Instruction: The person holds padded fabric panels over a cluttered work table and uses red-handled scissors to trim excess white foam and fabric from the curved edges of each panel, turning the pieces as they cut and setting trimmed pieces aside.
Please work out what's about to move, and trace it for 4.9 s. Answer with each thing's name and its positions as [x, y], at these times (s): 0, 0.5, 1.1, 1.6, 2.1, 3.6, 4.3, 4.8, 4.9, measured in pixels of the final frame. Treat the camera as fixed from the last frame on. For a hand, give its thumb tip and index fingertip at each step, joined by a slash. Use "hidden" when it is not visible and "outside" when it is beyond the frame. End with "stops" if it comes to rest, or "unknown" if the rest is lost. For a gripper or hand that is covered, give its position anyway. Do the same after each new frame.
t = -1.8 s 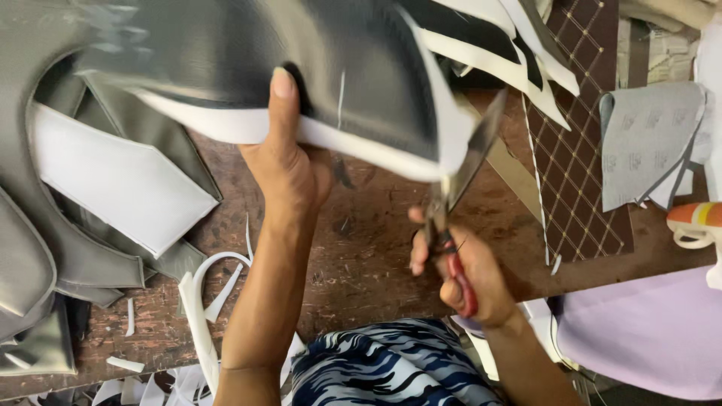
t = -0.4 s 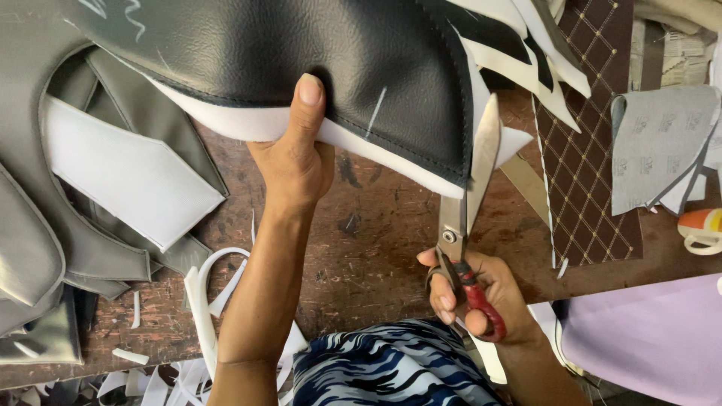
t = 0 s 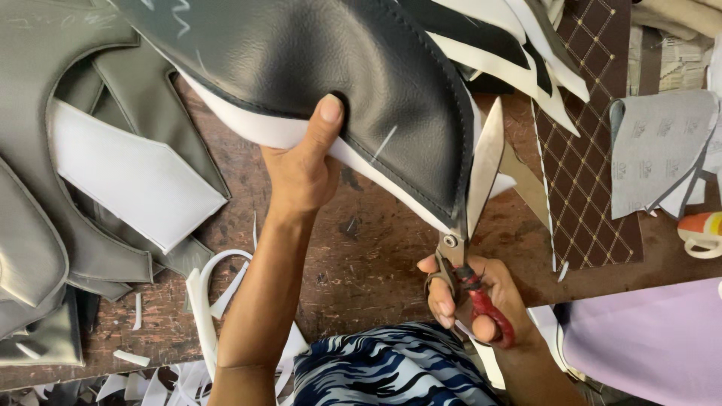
red-handled scissors: [456, 237] [457, 237] [455, 222] [446, 234] [457, 228] [463, 209] [457, 221] stops
black padded panel: [327, 73] [342, 88] [329, 99] [351, 102] [372, 110] [401, 154] [390, 178] [384, 199] [383, 199]
left hand: [326, 106]/[305, 65] [346, 118]/[330, 71] [340, 163]/[337, 114] [356, 185]/[361, 135] [366, 212]/[377, 166] [353, 224]/[368, 173] [335, 237]/[355, 191] [326, 251]/[350, 216] [324, 252]/[348, 219]
right hand: [492, 329]/[427, 266] [487, 323]/[427, 260] [463, 304]/[432, 247] [458, 311]/[426, 259] [484, 306]/[434, 257] [472, 295]/[440, 253] [483, 300]/[430, 248] [487, 294]/[442, 251] [486, 288]/[443, 255]

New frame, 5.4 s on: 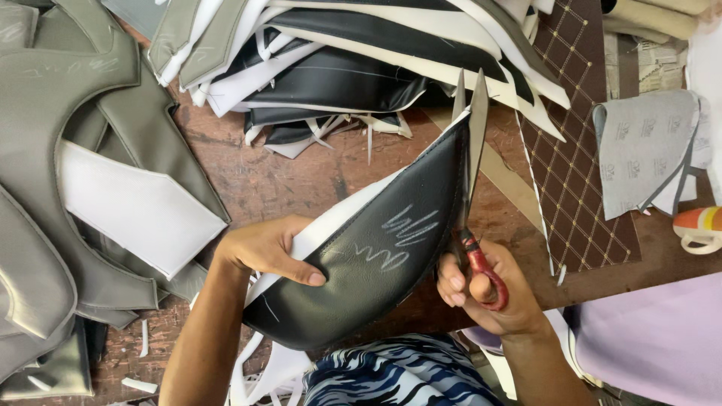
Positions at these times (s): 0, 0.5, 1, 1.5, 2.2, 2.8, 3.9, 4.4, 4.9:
red-handled scissors: [467, 203] [486, 158] [518, 163] [441, 211] [438, 249] [430, 240] [436, 251] [419, 219] [369, 184]
black padded panel: [367, 248] [351, 271] [425, 183] [302, 117] [287, 107] [286, 114] [355, 166] [317, 98] [263, 126]
left hand: [318, 283]/[345, 251] [306, 288]/[334, 260] [368, 278]/[403, 258] [328, 148]/[324, 113] [308, 133]/[305, 95] [311, 141]/[308, 105] [274, 161]/[343, 129] [318, 140]/[273, 69] [245, 118]/[198, 47]
right hand: [490, 289]/[456, 266] [475, 229]/[451, 190] [442, 207]/[447, 203] [449, 275]/[420, 222] [489, 322]/[423, 267] [460, 316]/[422, 265] [436, 308]/[418, 260] [435, 283]/[425, 263] [360, 233]/[348, 203]

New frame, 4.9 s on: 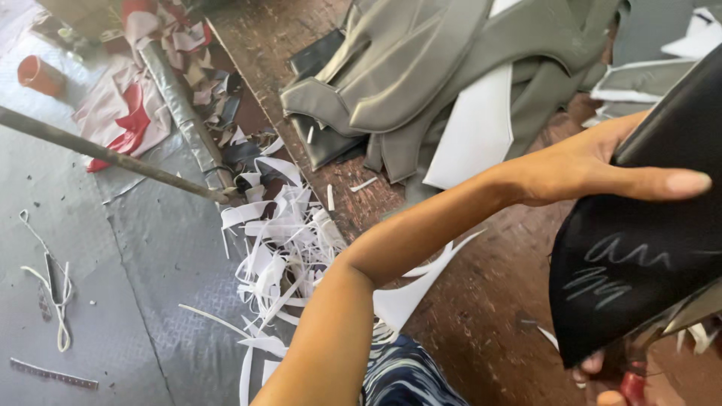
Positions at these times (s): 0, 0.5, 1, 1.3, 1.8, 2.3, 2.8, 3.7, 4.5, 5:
red-handled scissors: [643, 344] [635, 319] [654, 362] [610, 385] [596, 393] [601, 402] [645, 388] [662, 384] [635, 369] [611, 373]
black padded panel: [654, 214] [630, 184] [715, 168] [646, 213] [627, 236] [629, 249] [609, 301] [588, 339] [553, 171] [535, 84]
long white foam strip: hidden hidden hidden hidden hidden hidden hidden hidden [613, 332] [600, 323]
looped white foam offcut: [406, 293] [406, 293] [406, 293] [406, 293] [406, 293] [406, 293] [406, 293] [406, 293] [406, 293] [362, 249]
left hand: [675, 202]/[701, 123] [657, 177]/[665, 82] [663, 212]/[677, 118] [647, 234]/[645, 155] [632, 257]/[635, 173] [609, 296]/[629, 219] [584, 336]/[613, 278] [557, 362]/[591, 314] unknown
right hand: [576, 353]/[588, 321] [561, 322]/[585, 282] [601, 396]/[649, 351] outside/[584, 391] outside/[549, 384] outside/[550, 379] outside/[565, 382] outside/[599, 371] outside/[584, 381] [573, 385]/[584, 388]

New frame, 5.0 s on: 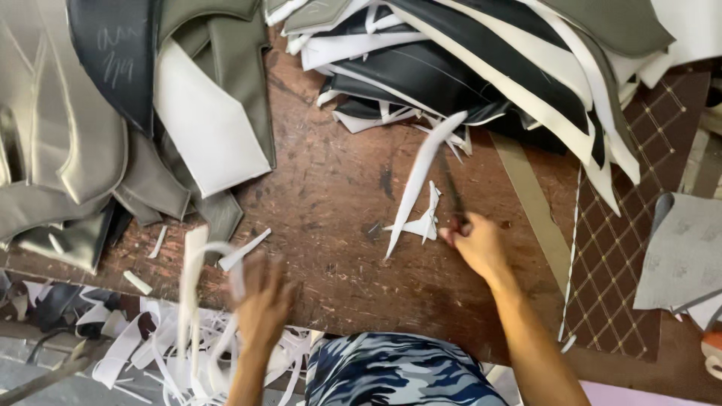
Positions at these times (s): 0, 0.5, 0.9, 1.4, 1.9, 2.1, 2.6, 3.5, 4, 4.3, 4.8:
red-handled scissors: [453, 203] [282, 351] [489, 241] [522, 297] [500, 275] [494, 272] [487, 245] [487, 151] [500, 148] [505, 152] [528, 196]
gray padded panel with angled end: hidden hidden hidden outside outside outside [381, 119] [411, 181] [422, 191] [423, 197] [444, 222]
long white foam strip: [417, 180] [289, 280] [301, 255] stops
small pointed white foam scrap: [422, 223] [304, 318] hidden hidden hidden hidden hidden hidden hidden hidden hidden
looped white foam offcut: [214, 288] [198, 334] hidden hidden hidden hidden hidden hidden hidden hidden hidden
left hand: [289, 288]/[277, 259] [80, 338]/[57, 345] [311, 143]/[300, 110] outside outside outside [361, 172]/[352, 153] [419, 239]/[426, 229] [399, 262]/[404, 271] [366, 184]/[403, 189] [431, 192]/[433, 178]
right hand: [442, 232]/[449, 227] [320, 373]/[310, 354] [473, 281]/[476, 243] [518, 302]/[491, 276] [476, 299]/[481, 273] [469, 299]/[476, 270] [460, 282]/[460, 253] [443, 182]/[463, 163] [455, 182]/[472, 165] [461, 197]/[474, 175] [481, 254]/[495, 220]

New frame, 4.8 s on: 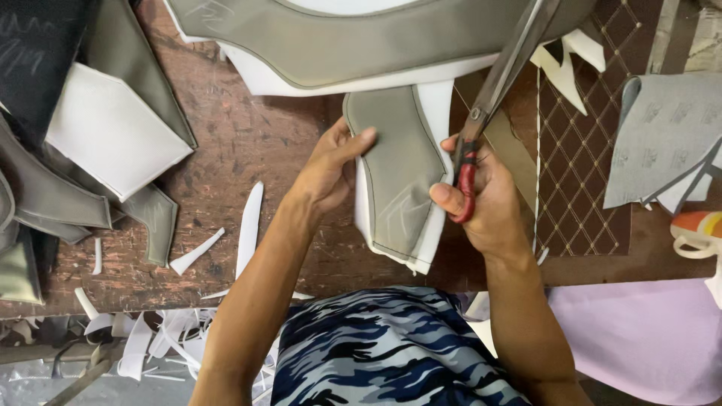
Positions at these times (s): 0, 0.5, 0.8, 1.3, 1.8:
red-handled scissors: [478, 116] [517, 137] [536, 120] [566, 42] [657, 73]
gray padded panel with angled end: [397, 164] [411, 153] [401, 154] [344, 162] [294, 147]
long curved gray padded panel: [389, 45] [389, 45] [389, 45] [431, 33] [376, 89]
left hand: [374, 134]/[378, 115] [395, 118]/[376, 92] [389, 142]/[374, 97] [330, 184]/[319, 145] [222, 159]/[192, 134]
right hand: [437, 192]/[450, 150] [447, 197]/[473, 155] [473, 180]/[487, 141] [489, 61]/[508, 47] [588, 89]/[614, 74]

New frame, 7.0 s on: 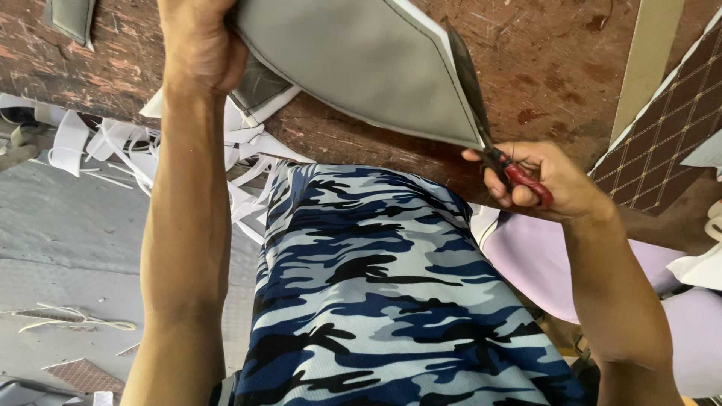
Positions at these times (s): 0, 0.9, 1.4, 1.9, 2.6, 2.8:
red-handled scissors: [487, 144] [503, 153] [521, 142] [522, 138] [507, 130] [502, 138]
long curved gray padded panel: hidden [371, 77] [382, 73] [388, 74] stops
right hand: [519, 201]/[472, 157] [545, 216]/[503, 181] [558, 214]/[517, 157] [554, 206]/[518, 156] [544, 194]/[499, 143] [523, 199]/[492, 144]

